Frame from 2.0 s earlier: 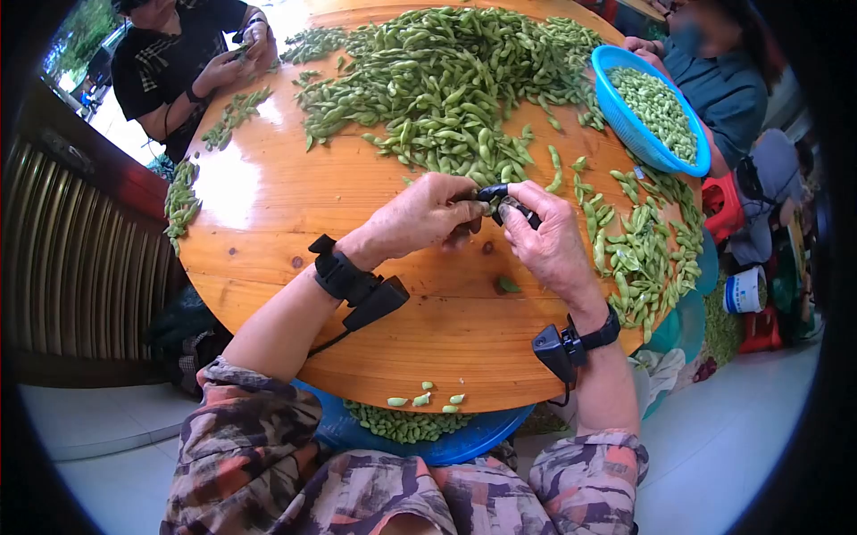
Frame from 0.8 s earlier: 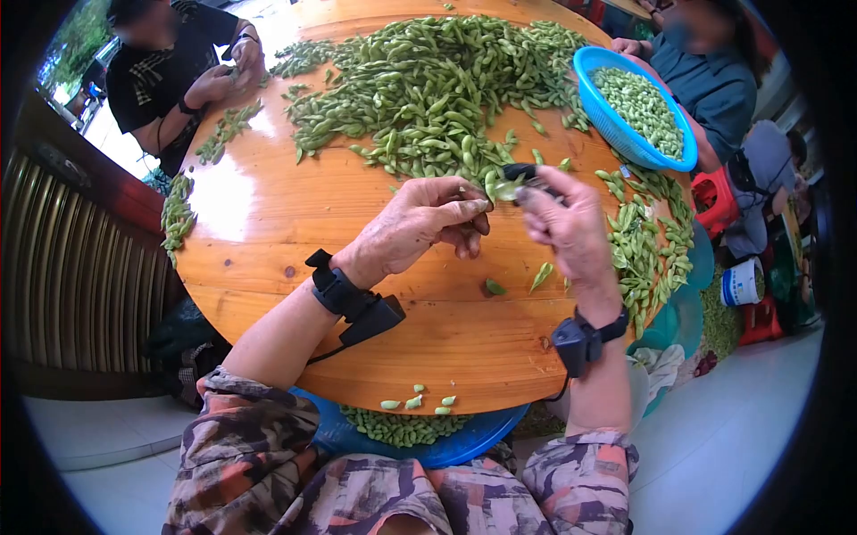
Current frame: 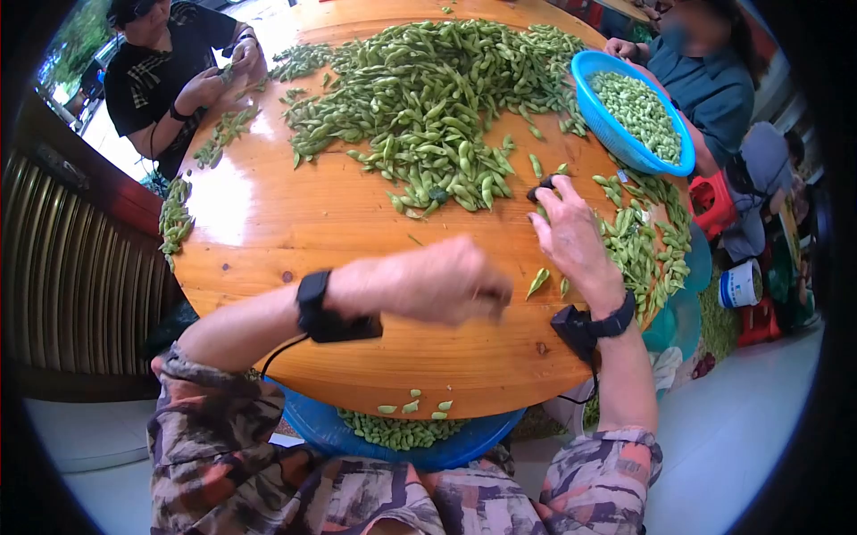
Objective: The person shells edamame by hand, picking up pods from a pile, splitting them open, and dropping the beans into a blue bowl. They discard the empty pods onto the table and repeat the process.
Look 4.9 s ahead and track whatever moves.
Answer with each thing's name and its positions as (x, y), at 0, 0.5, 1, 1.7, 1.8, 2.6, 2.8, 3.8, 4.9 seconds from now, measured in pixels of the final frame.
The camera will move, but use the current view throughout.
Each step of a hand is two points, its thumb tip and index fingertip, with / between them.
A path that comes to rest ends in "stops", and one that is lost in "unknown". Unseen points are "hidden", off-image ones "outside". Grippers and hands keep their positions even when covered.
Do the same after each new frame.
black bean shelling tool: (544, 190) (608, 200) (517, 198) (474, 192) (476, 194) (480, 202) (480, 204) (591, 190) (497, 206)
green edamame pod: hidden hidden (496, 190) (467, 192) (469, 194) (465, 201) (463, 204) (579, 195) hidden
left hand: (491, 312)/(494, 305) (531, 166)/(544, 167) (490, 186)/(487, 205) (458, 200)/(453, 210) (459, 201)/(455, 213) (458, 202)/(456, 225) (462, 204)/(468, 224) (452, 162)/(456, 171) (474, 213)/(471, 225)
right hand: (537, 218)/(538, 195) (604, 210)/(609, 198) (515, 202)/(497, 195) (480, 201)/(462, 192) (483, 199)/(465, 190) (474, 209)/(461, 205) (472, 212)/(465, 207) (590, 197)/(591, 177) (502, 212)/(484, 198)

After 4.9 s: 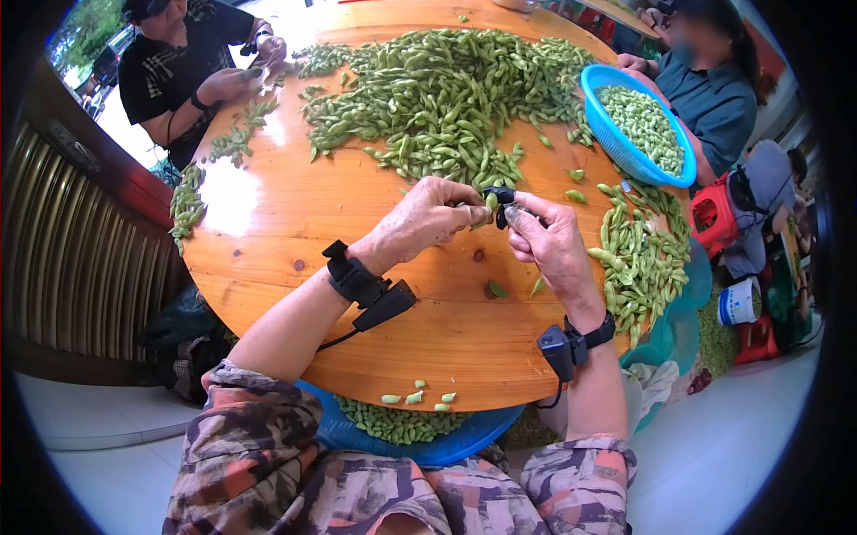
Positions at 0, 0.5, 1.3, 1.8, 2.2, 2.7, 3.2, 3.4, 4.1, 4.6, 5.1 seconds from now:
black bean shelling tool: (508, 205) (506, 209) (512, 213) (500, 218) (509, 206) (522, 193) (500, 206) (502, 206) (498, 224) (501, 221) (575, 199)
green edamame pod: (487, 207) (492, 220) (501, 223) (483, 232) (495, 214) (508, 192) (503, 193) (505, 197) (497, 202) (494, 204) (562, 189)
left hand: (485, 211)/(482, 222) (485, 223)/(480, 234) (497, 218)/(500, 229) (496, 219)/(473, 236) (483, 217)/(490, 224) (493, 202)/(494, 212) (487, 201)/(479, 209) (489, 208)/(483, 218) (489, 220)/(469, 214) (481, 219)/(472, 222) (481, 228)/(504, 226)
right hand: (511, 211)/(495, 197) (506, 218)/(492, 207) (522, 217)/(504, 210) (501, 226)/(487, 221) (509, 209)/(497, 206) (530, 194)/(515, 187) (511, 207)/(494, 197) (509, 209)/(494, 198) (500, 223)/(489, 225) (497, 219)/(488, 221) (564, 201)/(558, 193)

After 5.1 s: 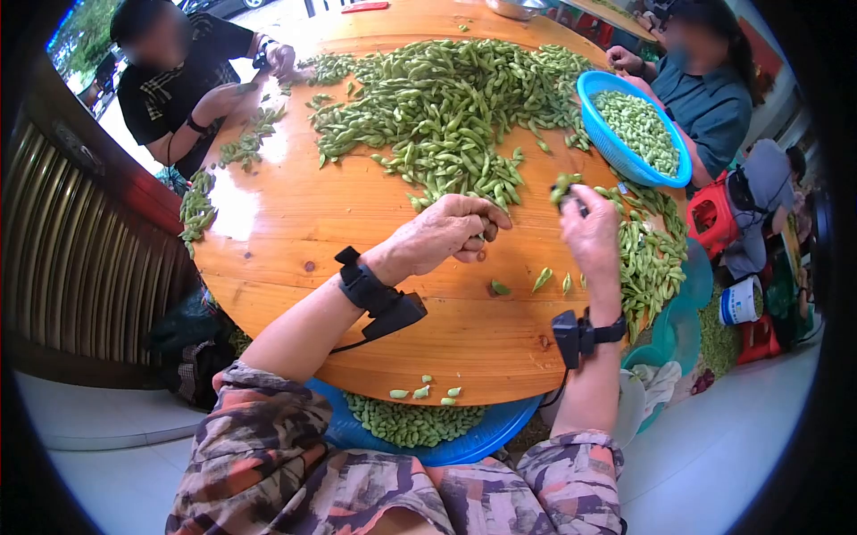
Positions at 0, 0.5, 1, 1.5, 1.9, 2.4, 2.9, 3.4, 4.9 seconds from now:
black bean shelling tool: (572, 201) (582, 197) (576, 196) (515, 201) (514, 203) (516, 206) (511, 213) (499, 215) (510, 214)
green edamame pod: hidden hidden hidden (503, 204) (504, 204) (506, 215) (493, 215) stops
left hand: (483, 229)/(505, 227) (432, 431)/(454, 434) (494, 193)/(509, 190) (496, 208)/(495, 213) (496, 208)/(494, 216) (498, 209)/(497, 220) (490, 210)/(493, 235) (480, 211)/(486, 225) (487, 216)/(497, 217)
right hand: (562, 202)/(556, 195) (584, 203)/(583, 193) (576, 201)/(576, 187) (519, 207)/(504, 198) (519, 207)/(505, 201) (521, 211)/(504, 203) (509, 218)/(497, 215) (499, 220)/(496, 209) (510, 218)/(506, 207)

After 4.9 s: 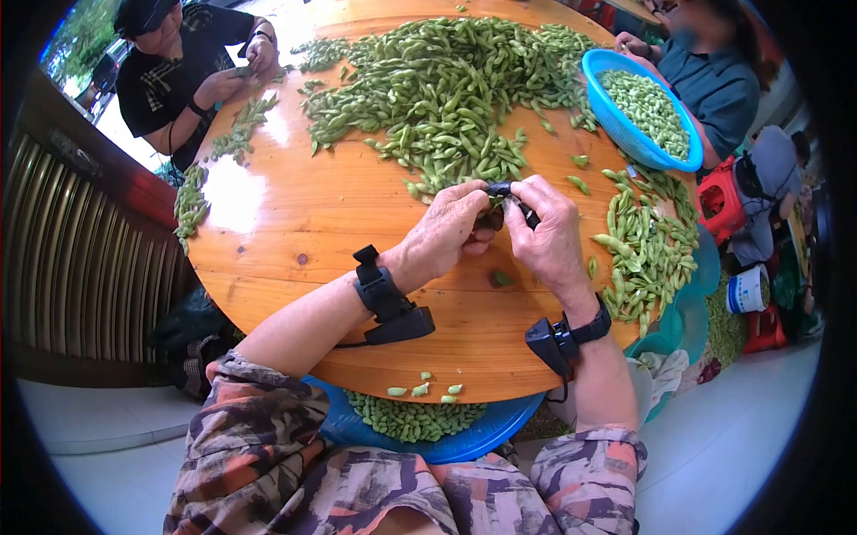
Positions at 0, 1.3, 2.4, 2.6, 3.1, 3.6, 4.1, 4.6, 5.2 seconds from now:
black bean shelling tool: (513, 199) (520, 193) (517, 198) (511, 199) (516, 195) (515, 201) (513, 198) (564, 170) (563, 177)
green edamame pod: hidden (504, 197) (502, 201) (496, 202) (489, 194) (491, 208) (492, 202) (538, 179) (539, 182)
left hand: (488, 201)/(499, 202) (501, 205)/(493, 204) (498, 200)/(488, 209) (498, 204)/(495, 215) (488, 189)/(490, 207) (489, 199)/(488, 215) (485, 201)/(490, 201) (486, 215)/(503, 211) (456, 439)/(482, 426)
right hand: (513, 203)/(509, 191) (522, 204)/(507, 187) (512, 209)/(498, 200) (508, 209)/(497, 203) (502, 198)/(496, 196) (505, 212)/(498, 203) (508, 208)/(508, 191) (553, 182)/(539, 163) (559, 185)/(548, 167)

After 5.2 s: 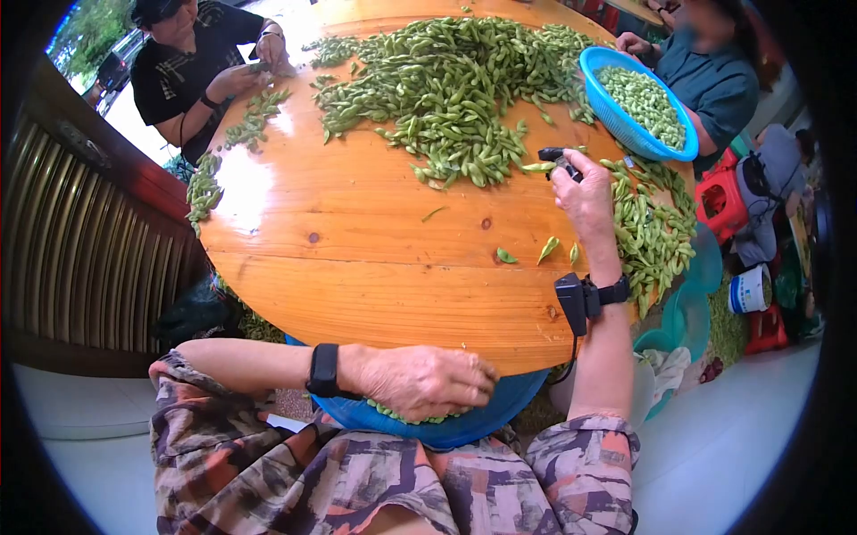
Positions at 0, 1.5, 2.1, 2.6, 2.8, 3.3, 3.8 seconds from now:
black bean shelling tool: (561, 162) (420, 335) (441, 326) (627, 228) (604, 227) (588, 187) (495, 151)
left hand: (460, 413)/(486, 400) (494, 212)/(501, 209) (543, 236)/(545, 231) (561, 209)/(571, 197) (490, 149)/(497, 143) (460, 164)/(463, 162) (481, 158)/(480, 168)
right hand: (557, 169)/(547, 153) (425, 351)/(407, 332) (441, 337)/(432, 323) (622, 236)/(618, 220) (606, 233)/(601, 216) (586, 190)/(578, 183) (504, 160)/(490, 157)

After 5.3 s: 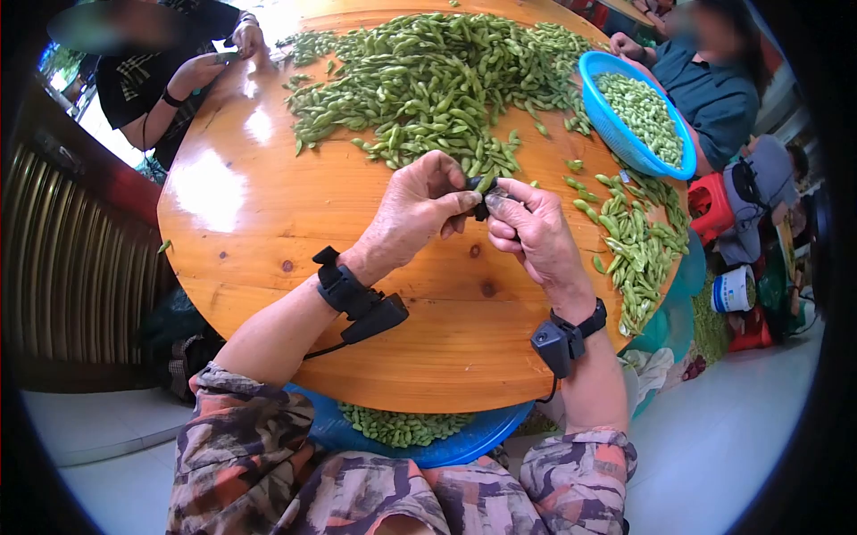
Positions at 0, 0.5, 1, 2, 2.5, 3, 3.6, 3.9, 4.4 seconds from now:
black bean shelling tool: (485, 194) (489, 204) (489, 205) (501, 190) (500, 191) (502, 190) (502, 190) (508, 191) (513, 187)
green edamame pod: (483, 186) (483, 190) (468, 201) (482, 207) (485, 217) (485, 213) (482, 227) (481, 211) (485, 211)
left hand: (474, 196)/(462, 187) (483, 204)/(479, 193) (465, 200)/(472, 207) (484, 210)/(480, 226) (489, 219)/(483, 235) (484, 213)/(482, 231) (481, 215)/(481, 233) (481, 211)/(489, 212) (484, 216)/(492, 214)
right hand: (494, 196)/(478, 193) (487, 210)/(472, 202) (489, 211)/(479, 201) (491, 201)/(480, 188) (488, 200)/(480, 189) (492, 200)/(480, 188) (490, 201)/(482, 184) (494, 202)/(488, 185) (498, 197)/(492, 179)

